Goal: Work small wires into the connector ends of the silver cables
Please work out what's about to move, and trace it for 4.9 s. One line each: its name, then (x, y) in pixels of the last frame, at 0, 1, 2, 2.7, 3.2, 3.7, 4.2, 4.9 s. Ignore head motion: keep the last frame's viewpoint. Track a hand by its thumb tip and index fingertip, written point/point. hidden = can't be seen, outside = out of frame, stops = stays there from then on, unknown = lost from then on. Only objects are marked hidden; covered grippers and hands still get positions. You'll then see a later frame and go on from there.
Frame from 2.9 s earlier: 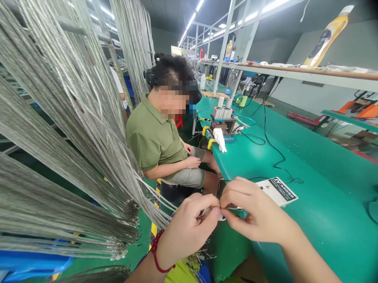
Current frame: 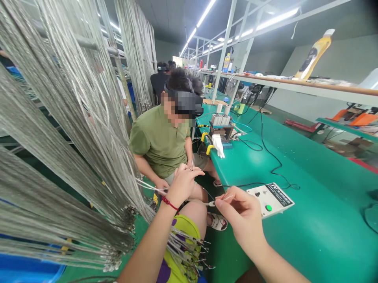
silver cable with small colored wires: (193, 167) (202, 147) stops
silver cable with small colored wires: (211, 204) (210, 195) (215, 194) (210, 199) (223, 219) (275, 272) (260, 243) (279, 226)
left hand: (193, 176)/(206, 175) (212, 197)/(212, 205) (217, 198)/(220, 193) (213, 201)/(214, 200) (226, 223)/(229, 221) (273, 276)/(281, 279) (253, 242)/(259, 247) (270, 230)/(279, 234)
right hand: (217, 199)/(225, 211) (213, 196)/(216, 207) (219, 191)/(224, 199) (213, 197)/(214, 200) (234, 203)/(229, 222) (299, 270)/(290, 273) (262, 242)/(262, 248) (292, 220)/(287, 224)

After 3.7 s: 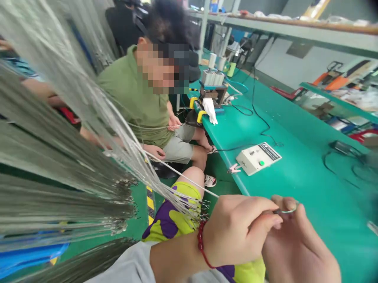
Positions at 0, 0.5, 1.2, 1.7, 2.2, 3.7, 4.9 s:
silver cable with small colored wires: (276, 211) (261, 191) (278, 175) (266, 188) (253, 176) (240, 176) (254, 179)
left hand: (277, 215)/(285, 215) (254, 192)/(260, 195) (269, 180)/(278, 182) (261, 192)/(267, 194) (249, 179)/(254, 181) (239, 176)/(247, 179) (252, 176)/(254, 180)
right hand: (296, 205)/(288, 209) (262, 191)/(263, 195) (292, 168)/(285, 173) (285, 176)/(278, 182) (257, 174)/(259, 183) (308, 195)/(299, 200) (254, 188)/(262, 193)

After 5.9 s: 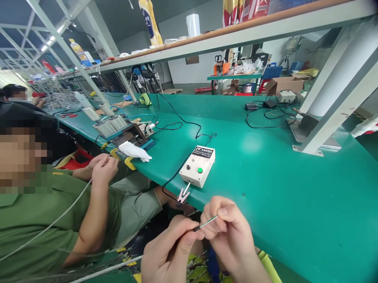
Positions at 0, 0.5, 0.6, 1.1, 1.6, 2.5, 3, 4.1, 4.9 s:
silver cable with small colored wires: (197, 228) (196, 226) (198, 226) (203, 226) (187, 237) (197, 250) (201, 234) (192, 230) (125, 178)
right hand: (217, 211)/(228, 228) (212, 230)/(217, 239) (203, 234)/(217, 241) (209, 219)/(218, 241) (239, 196)/(231, 202) (238, 188)/(240, 202) (200, 232)/(204, 234) (221, 194)/(224, 206) (199, 281)/(193, 278)

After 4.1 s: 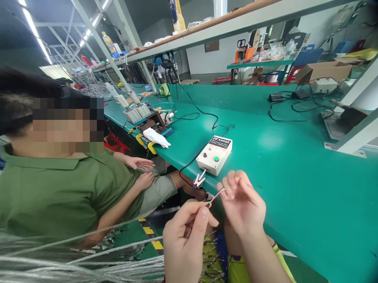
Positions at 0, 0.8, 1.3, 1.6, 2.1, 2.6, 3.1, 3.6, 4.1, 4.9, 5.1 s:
silver cable with small colored wires: (209, 204) (149, 164) (155, 161) (157, 161) (178, 154) (177, 155) (124, 168) stops
silver cable with small colored wires: hidden (205, 244) (205, 244) (205, 244) (205, 244) (205, 244) (207, 233) (201, 237) (189, 207) (215, 217) (213, 216)
left hand: (206, 207)/(215, 218) (148, 165)/(153, 158) (150, 159)/(155, 154) (154, 159)/(158, 154) (179, 153)/(181, 149) (186, 152)/(184, 150) unknown
right hand: (238, 178)/(239, 189) (208, 250)/(203, 247) (209, 246)/(206, 243) (207, 238)/(214, 246) (206, 239)/(212, 251) (206, 238)/(211, 249) (209, 227)/(212, 236) (202, 232)/(206, 241) (195, 206)/(195, 206) (224, 205)/(222, 209) (226, 214)/(222, 212)

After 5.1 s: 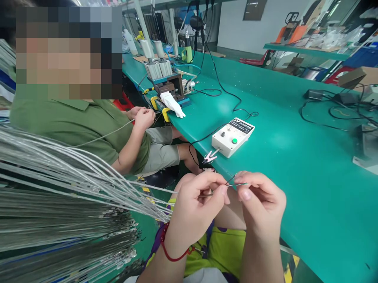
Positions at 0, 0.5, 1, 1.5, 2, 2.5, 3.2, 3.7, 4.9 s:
silver cable with small colored wires: (226, 186) (230, 193) (228, 182) (229, 181) (230, 189) (226, 187) (228, 182) (231, 185) (233, 187)
left hand: (225, 187)/(228, 191) (229, 192)/(233, 198) (225, 185)/(228, 188) (225, 184)/(229, 184) (227, 189)/(228, 194) (226, 187)/(226, 195) (224, 185)/(230, 180) (226, 188)/(235, 182) (226, 190)/(236, 187)
right hand: (241, 188)/(237, 185) (238, 188)/(237, 189) (238, 186)/(234, 185) (232, 182)/(234, 185) (235, 193)/(234, 190) (233, 189)/(231, 188) (232, 182)/(233, 185) (234, 181)/(235, 186) (237, 188)/(239, 190)

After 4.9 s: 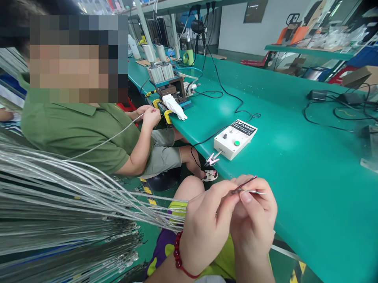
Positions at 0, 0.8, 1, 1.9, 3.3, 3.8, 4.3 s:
silver cable with small colored wires: (237, 190) (238, 194) (241, 195) (238, 189) (230, 195) (212, 180) (216, 186)
left hand: (230, 194)/(239, 190) (232, 195)/(244, 191) (235, 197)/(246, 194) (232, 194)/(240, 188) (222, 192)/(233, 200) (201, 181)/(212, 181) (216, 187)/(214, 189)
right hand: (241, 191)/(243, 193) (243, 191)/(241, 197) (249, 192)/(246, 199) (251, 191)/(252, 187) (250, 202)/(243, 200) (299, 190)/(301, 191) (217, 185)/(219, 192)

